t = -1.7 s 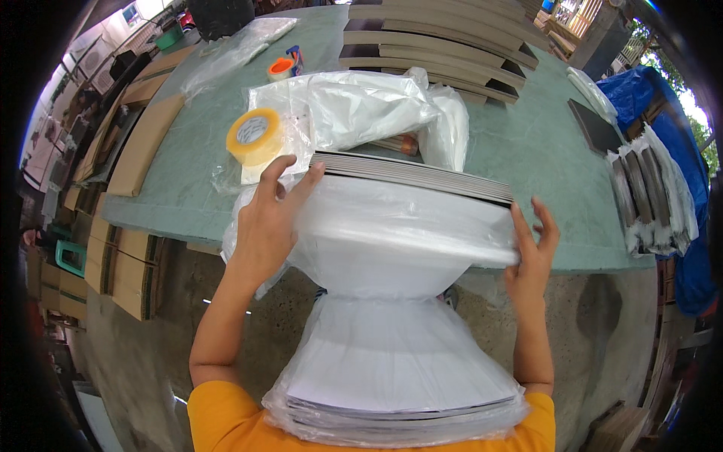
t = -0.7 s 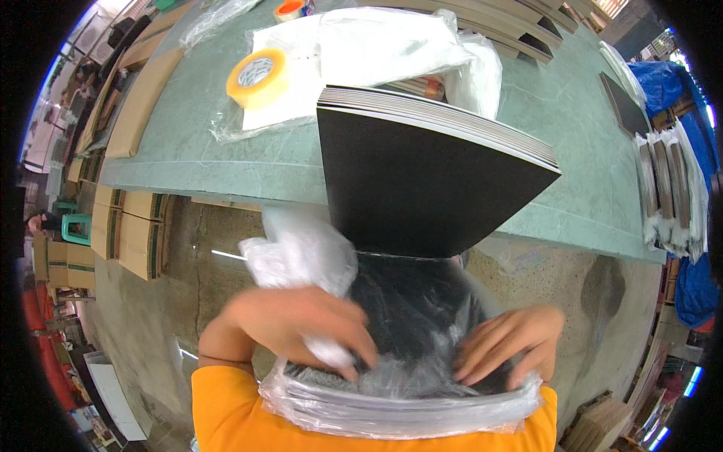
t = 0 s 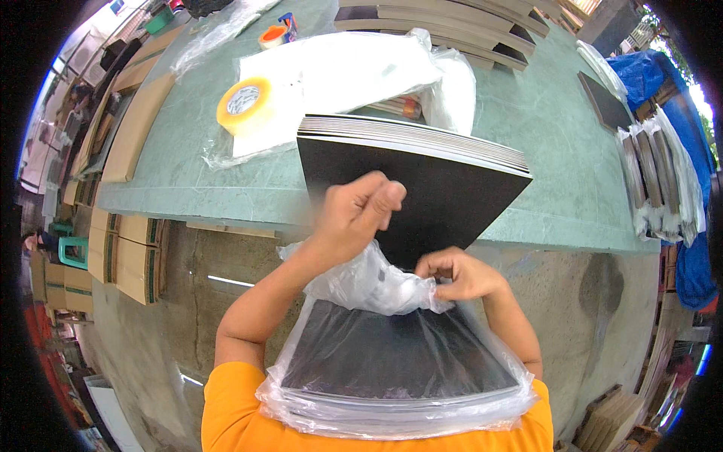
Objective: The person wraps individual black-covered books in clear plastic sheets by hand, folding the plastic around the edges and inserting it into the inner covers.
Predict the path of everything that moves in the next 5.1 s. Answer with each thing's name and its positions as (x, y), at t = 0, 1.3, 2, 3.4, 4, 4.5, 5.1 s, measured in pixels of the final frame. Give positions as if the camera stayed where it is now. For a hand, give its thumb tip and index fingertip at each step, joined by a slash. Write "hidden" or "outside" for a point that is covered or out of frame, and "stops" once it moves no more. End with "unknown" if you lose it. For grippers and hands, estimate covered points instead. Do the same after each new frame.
black and white board: (416, 198) (416, 198) (416, 198) (416, 198) (416, 198) (416, 198) (388, 263)
clear plastic bag: hidden (393, 248) (440, 267) (410, 272) (419, 235) (431, 239) (406, 234)
bunch of clear plastic bags: (367, 282) (341, 262) (319, 268) (275, 241) (280, 239) (238, 245) (257, 269)
left hand: (393, 186)/(393, 210) (360, 217)/(355, 218) (383, 260)/(390, 243) (415, 242)/(411, 247) (361, 284)/(358, 276) (326, 280)/(323, 266) (287, 230)/(304, 195)
right hand: (424, 300)/(411, 281) (436, 318)/(428, 285) (494, 239)/(480, 241) (458, 305)/(441, 308) (495, 272)/(496, 252) (546, 218)/(549, 201) (557, 258)/(555, 241)

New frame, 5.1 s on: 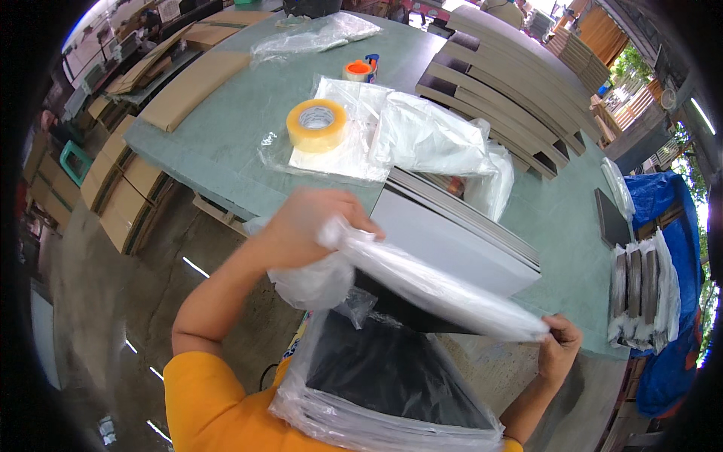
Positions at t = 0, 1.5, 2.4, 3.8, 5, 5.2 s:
black and white board: (418, 307) (412, 374) stops
black and white board: (446, 249) (446, 249) (446, 249) (446, 249) (439, 270) (439, 273)
clear plastic bag: (441, 288) (410, 379) stops
clear plastic bag: hidden hidden (428, 308) (425, 293) (460, 264) (459, 266)
bunch of clear plastic bags: (311, 277) (381, 306) (370, 288) (387, 313) (338, 263) (343, 253)
left hand: (351, 253)/(380, 231) (421, 248)/(414, 252) (395, 324)/(393, 314) (450, 281)/(445, 281) (345, 220)/(388, 193) (350, 213)/(379, 191)
right hand: (540, 337)/(542, 323) (425, 347)/(416, 331) (474, 298)/(464, 293) (424, 359)/(415, 340) (531, 315)/(538, 279) (527, 321)/(533, 302)

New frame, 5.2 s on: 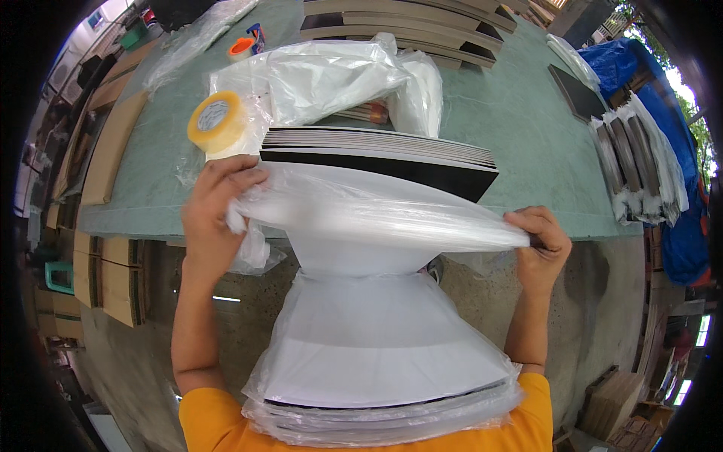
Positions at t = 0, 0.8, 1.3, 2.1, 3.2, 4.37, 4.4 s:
black and white board: (367, 226) (368, 291) (377, 349) stops
clear plastic bag: (378, 212) (367, 295) (378, 354) stops
clear plastic bag: hidden hidden hidden hidden (388, 275) (424, 262) (419, 261)
bunch of clear plastic bags: (254, 249) (252, 274) (253, 282) (368, 259) (236, 224) (285, 234) (292, 233)
left hand: (248, 203)/(258, 168) (264, 266)/(270, 261) (354, 278)/(353, 274) (373, 277)/(373, 195) (198, 220)/(200, 224) (386, 273)/(384, 270) (383, 266)/(383, 266)
right hand: (510, 240)/(509, 216) (467, 257)/(457, 262) (389, 299)/(388, 286) (479, 236)/(487, 215) (461, 253)/(455, 253) (436, 254)/(425, 257) (425, 278)/(415, 278)

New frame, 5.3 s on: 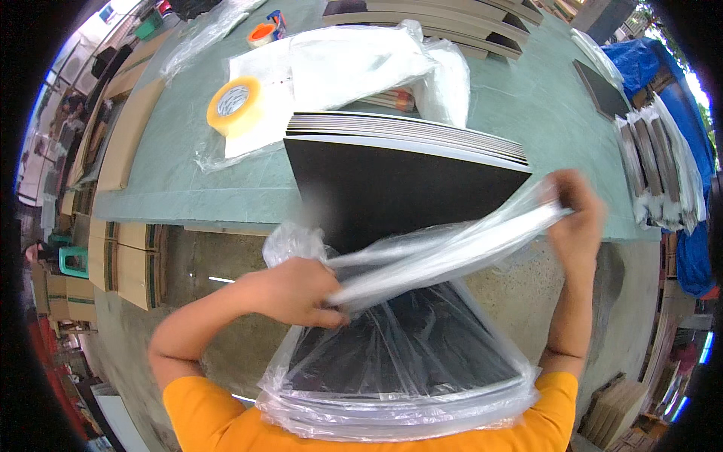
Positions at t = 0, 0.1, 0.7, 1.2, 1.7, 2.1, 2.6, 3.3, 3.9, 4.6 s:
black and white board: (401, 192) (401, 192) (390, 233) (403, 234) (392, 329) (398, 340) (408, 352) stops
clear plastic bag: (441, 254) (397, 216) (396, 233) (403, 237) (393, 334) (398, 345) (408, 358) stops
bunch of clear plastic bags: (294, 246) (294, 257) (256, 175) (261, 261) (274, 282) (260, 261) (423, 245) (412, 248) (465, 283) (375, 307)
left hand: (322, 299)/(315, 286) (271, 223)/(265, 207) (268, 221)/(282, 179) (319, 271)/(323, 262) (290, 276)/(300, 266) (371, 276)/(369, 269) (390, 221)/(384, 209) (412, 267)/(395, 258) (434, 317)/(429, 297) (364, 337)/(360, 338)
right hand: (519, 220)/(520, 204) (517, 228)/(520, 204) (543, 256)/(546, 236) (440, 284)/(438, 284) (502, 273)/(485, 271) (411, 296)/(409, 276) (416, 268)/(415, 243) (439, 244)/(437, 257) (509, 281)/(497, 252) (475, 326)/(457, 315)

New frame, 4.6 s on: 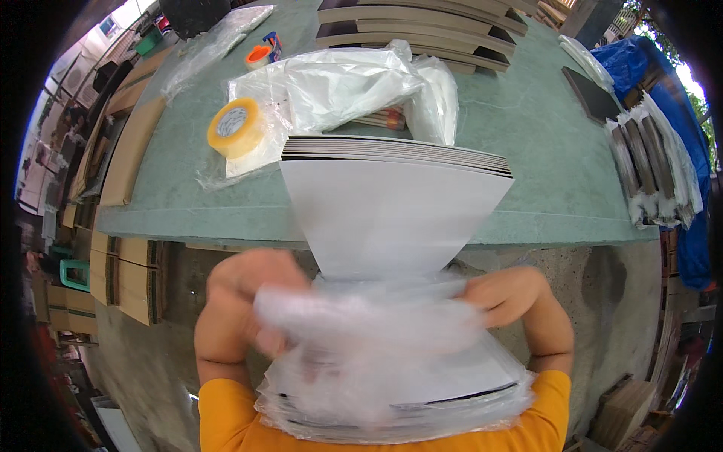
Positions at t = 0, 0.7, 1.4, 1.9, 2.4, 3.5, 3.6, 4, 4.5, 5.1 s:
black and white board: (390, 217) (382, 219) (397, 301) (392, 350) stops
bunch of clear plastic bags: (367, 316) (381, 208) (396, 304) (392, 353) (391, 361) stops
bunch of clear plastic bags: hidden hidden hidden hidden (348, 78) (373, 23) (357, 6) (289, 259) (368, 233) (341, 240)
left hand: (353, 342)/(350, 344) (247, 200)/(265, 154) (319, 284)/(323, 281) (358, 326)/(370, 318) (303, 86)/(295, 91) (366, 16)/(355, 10) outside (347, 287)/(342, 277) (314, 185)/(331, 211) (422, 277)/(423, 235)
right hand: (463, 332)/(448, 322) (513, 221)/(510, 178) (440, 283)/(439, 281) (419, 336)/(402, 329) outside (613, 338)/(575, 356) (534, 316)/(476, 311) (402, 328)/(387, 298) (458, 270)/(419, 238) (407, 247)/(409, 252)

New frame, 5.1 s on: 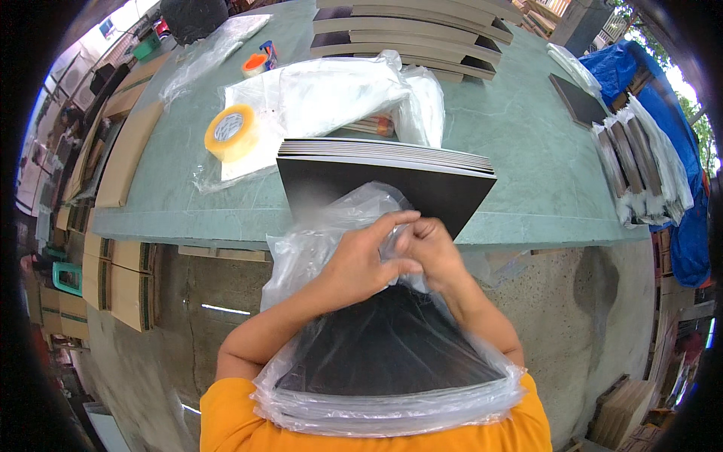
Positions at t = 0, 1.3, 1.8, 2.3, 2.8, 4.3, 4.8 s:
black and white board: (386, 194) (386, 194) (386, 194) (386, 194) (359, 218) (375, 335) (382, 334)
bunch of clear plastic bags: (333, 237) (325, 239) (345, 284) (256, 250) (231, 284) (268, 299) (414, 193)
clear plastic bag: hidden (371, 241) (372, 283) (385, 272) (339, 214) (378, 346) (376, 332)
left hand: (410, 272)/(410, 232) (335, 258)/(327, 228) (364, 239)/(374, 223) (318, 304)/(310, 293) (233, 176)/(232, 145) (359, 352)/(366, 350) (390, 233)/(386, 156)
right hand: (396, 245)/(398, 250) (423, 266)/(424, 262) (412, 325)/(393, 312) (458, 291)/(454, 283) (481, 234)/(468, 188) (429, 362)/(394, 350) (385, 254)/(376, 218)

